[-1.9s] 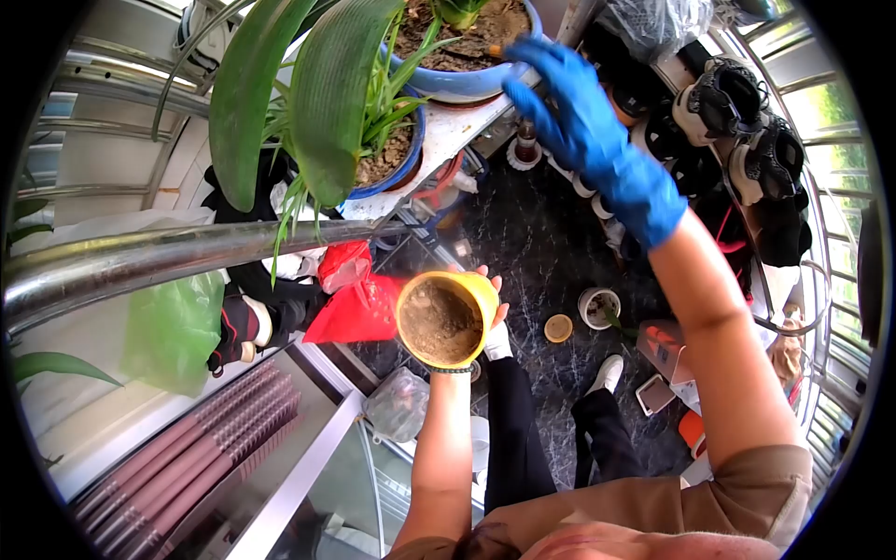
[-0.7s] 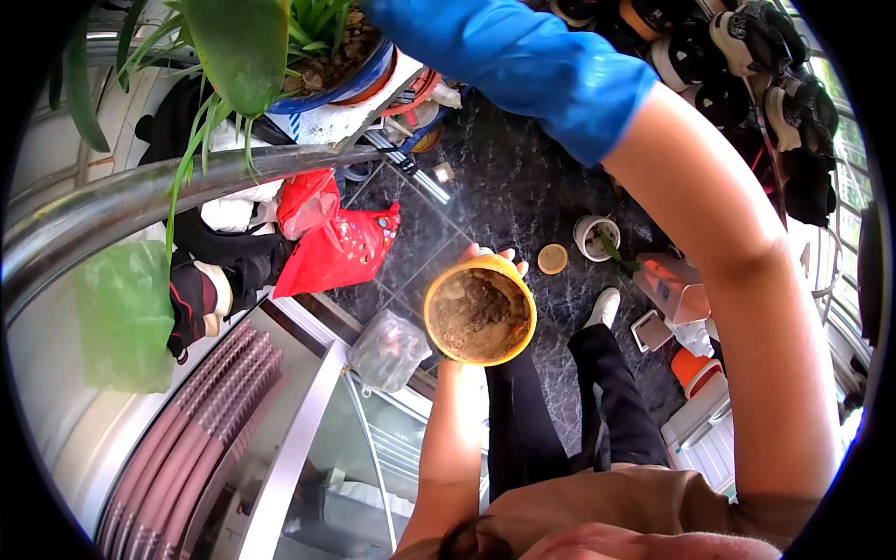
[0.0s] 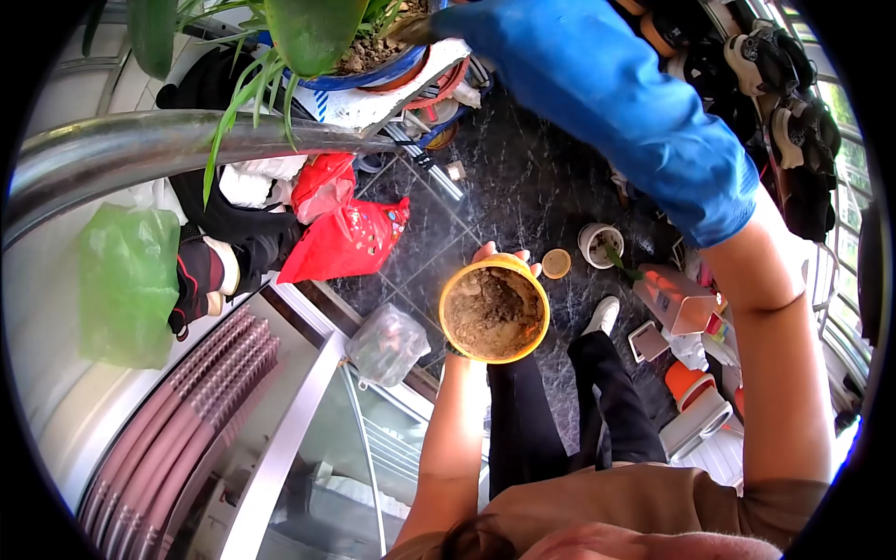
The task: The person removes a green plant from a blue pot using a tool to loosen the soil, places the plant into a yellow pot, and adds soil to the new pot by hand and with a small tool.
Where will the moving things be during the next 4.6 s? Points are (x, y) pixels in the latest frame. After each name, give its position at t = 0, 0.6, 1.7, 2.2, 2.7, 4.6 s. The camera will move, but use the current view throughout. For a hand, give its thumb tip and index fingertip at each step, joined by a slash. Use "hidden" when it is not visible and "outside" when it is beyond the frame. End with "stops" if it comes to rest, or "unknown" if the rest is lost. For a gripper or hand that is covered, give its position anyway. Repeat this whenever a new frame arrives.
yellow plastic pot: (494, 309) (497, 307) hidden (627, 299) (623, 288) (560, 230)
small wooden-handled trowel: (417, 28) (397, 42) hidden outside hidden hidden
right hand: (482, 47)/(464, 31) (450, 28)/(419, 19) unknown

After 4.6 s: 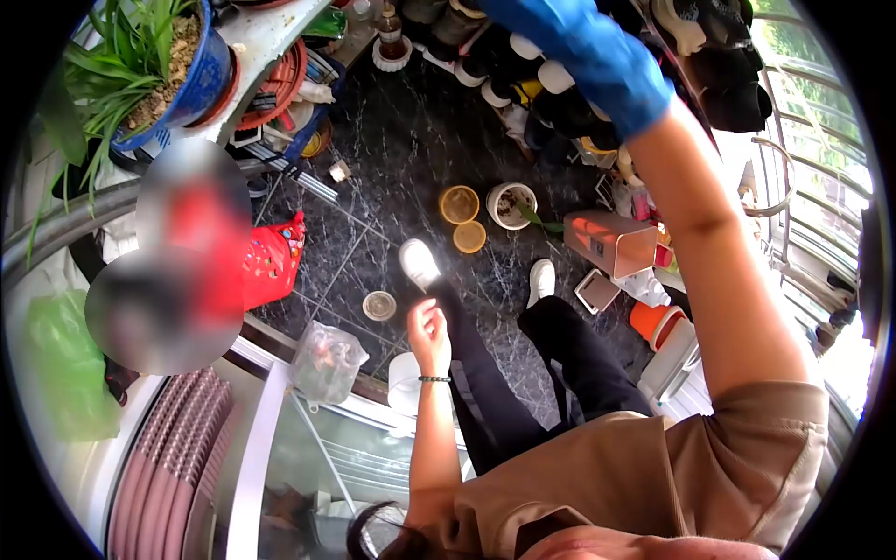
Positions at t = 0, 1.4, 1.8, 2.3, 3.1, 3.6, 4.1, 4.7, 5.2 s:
left hand: (441, 314)/(434, 304) (464, 218)/(448, 191) (470, 225)/(448, 194) unknown
right hand: outside (467, 233)/(464, 229) (470, 225)/(467, 219) (477, 222)/(472, 216) (472, 213)/(470, 208) (478, 223)/(471, 219) (477, 212)/(472, 208) (479, 218)/(471, 213) (470, 204)/(469, 198)

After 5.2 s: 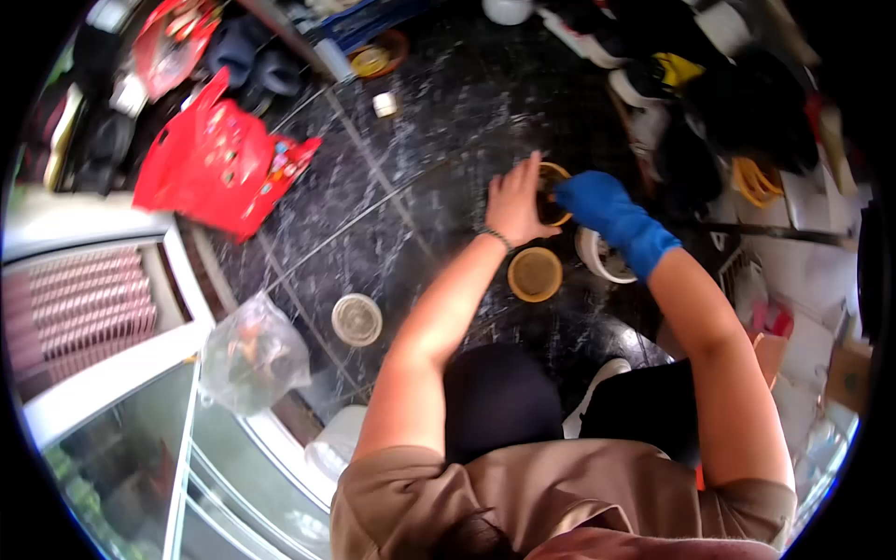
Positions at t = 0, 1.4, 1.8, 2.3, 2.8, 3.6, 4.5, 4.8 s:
yellow plastic pot: (549, 195) (390, 406) (388, 412) (400, 389) (386, 372) (342, 369) (348, 383) (350, 378)
small wooden-handled trowel: hidden (389, 412) (384, 415) (405, 383) (401, 374) (359, 371) (362, 384) (365, 378)
white plastic bucket: (337, 447) (337, 447) (337, 447) (350, 459) (350, 460) (344, 458) (341, 452) (340, 450)
left hand: (555, 229)/(531, 153) (422, 401)/(358, 408) (382, 475)/(388, 456) (387, 465)/(379, 447) (391, 465)/(383, 445) (390, 471)/(375, 453) stops
right hand: (560, 198)/(560, 193) (401, 402)/(404, 389) (392, 405)/(392, 383) (400, 379)/(399, 371) (394, 362)/(386, 362) (351, 359)/(347, 355) (360, 376)/(361, 364) (364, 372)/(365, 360)

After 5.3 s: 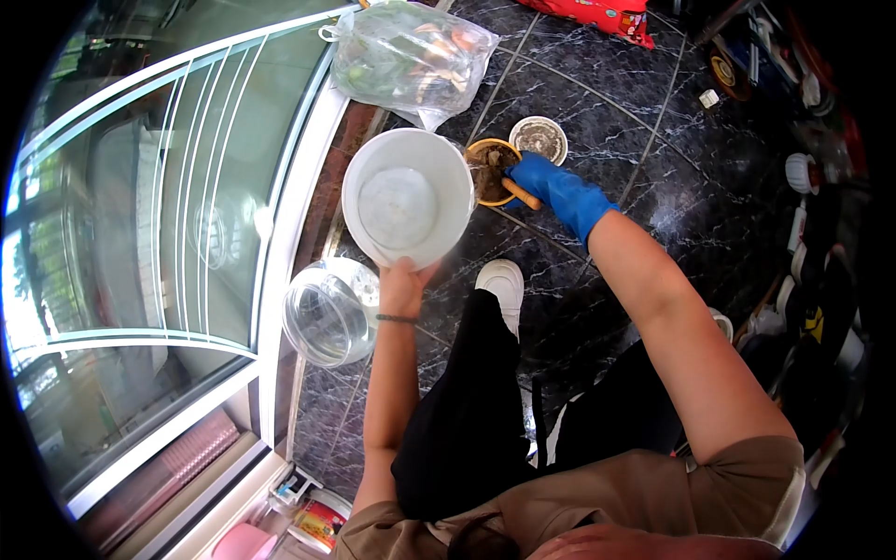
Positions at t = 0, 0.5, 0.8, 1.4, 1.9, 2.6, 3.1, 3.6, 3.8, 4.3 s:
yellow plastic pot: (491, 172) (489, 172) (538, 170) (676, 280) (668, 267) (694, 243) stops
small wooden-handled trowel: (515, 190) (516, 192) (571, 196) (696, 306) (680, 297) (709, 280) stops
white plastic bucket: (407, 199) (383, 212) (387, 215) (434, 217) stops
dirty white round saucer: (538, 141) (538, 141) (538, 141) (538, 141) (538, 141) (611, 172) (721, 372) (713, 361) (710, 354) (694, 342)
small green leafy plant: hidden hidden hidden (691, 370) (691, 370) (691, 370) (693, 367) (756, 424) (750, 422) (749, 415)
left hand: (411, 260)/(403, 233) (397, 269)/(400, 242) (393, 273)/(397, 246) (471, 242)/(486, 240) (582, 178)/(580, 148) (605, 208)/(634, 147) (697, 372)/(742, 367) (693, 370)/(730, 353) (691, 371)/(730, 353) (694, 370)/(706, 335)
right hand: (506, 180)/(511, 180) (506, 174)/(504, 174) (558, 176)/(552, 181) (689, 282)/(682, 274) (683, 272)/(677, 264) (779, 310)/(783, 294) (692, 385)/(699, 376) (754, 453)/(757, 449) (746, 453)/(748, 452) (746, 448)/(749, 445)

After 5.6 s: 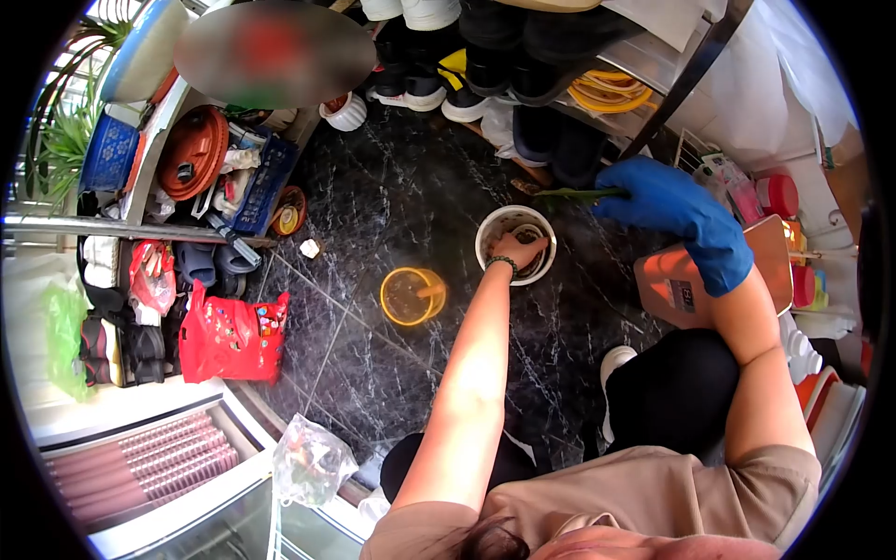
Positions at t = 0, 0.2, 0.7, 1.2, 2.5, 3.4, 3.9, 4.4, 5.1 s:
small wooden-handled trowel: (428, 291) (428, 291) (428, 291) (428, 291) (418, 298) (406, 292) stops
small green leafy plant: (571, 193) (569, 194) (566, 195) (573, 202) (306, 380) (317, 373) stops
left hand: (551, 241)/(510, 235) (550, 243)/(512, 238) (547, 257)/(502, 230) (531, 254)/(518, 241) (326, 369)/(328, 356) (335, 362)/(338, 349) (335, 361)/(338, 348) (333, 361)/(336, 349) (326, 361)/(330, 345)
right hand: (602, 207)/(602, 193) (605, 208)/(600, 190) (604, 210)/(600, 190) (599, 213)/(594, 190) (418, 307)/(420, 297) (407, 301)/(407, 291) stops

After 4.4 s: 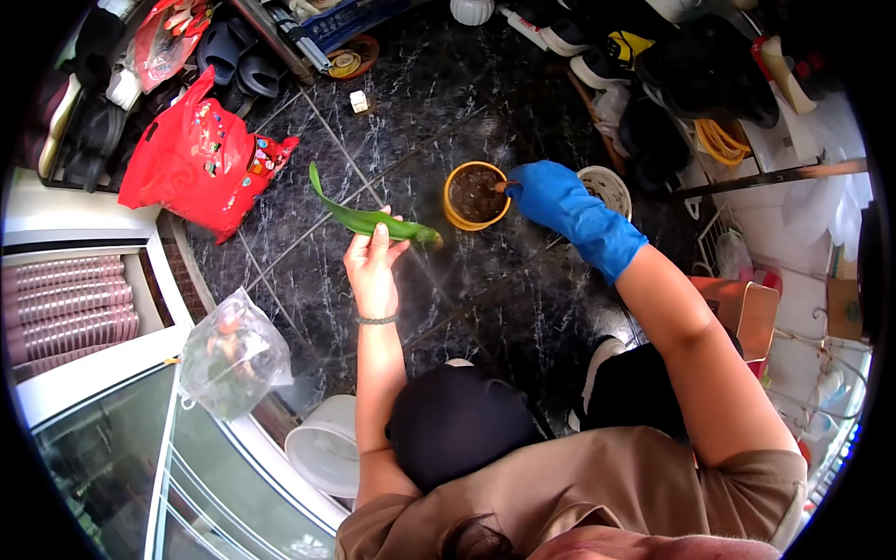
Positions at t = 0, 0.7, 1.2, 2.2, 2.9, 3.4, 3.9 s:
small wooden-handled trowel: (500, 186) (499, 190) (483, 206) (513, 205) (509, 175) (499, 189) (497, 198)
small green leafy plant: (372, 223) (367, 220) (385, 202) (442, 180) (435, 199) (422, 199) (418, 208)
left hand: (380, 225)/(385, 212) (370, 220)/(378, 204) (385, 205)/(388, 188) (453, 193)/(451, 190) (460, 192)/(460, 178) (447, 191)/(447, 180) (444, 190)/(445, 179)
right hand: (513, 193)/(511, 189) (515, 196)/(513, 187) (505, 212)/(500, 206) (535, 217)/(524, 204) (528, 179)/(523, 172) (511, 193)/(511, 187) (505, 199)/(512, 196)

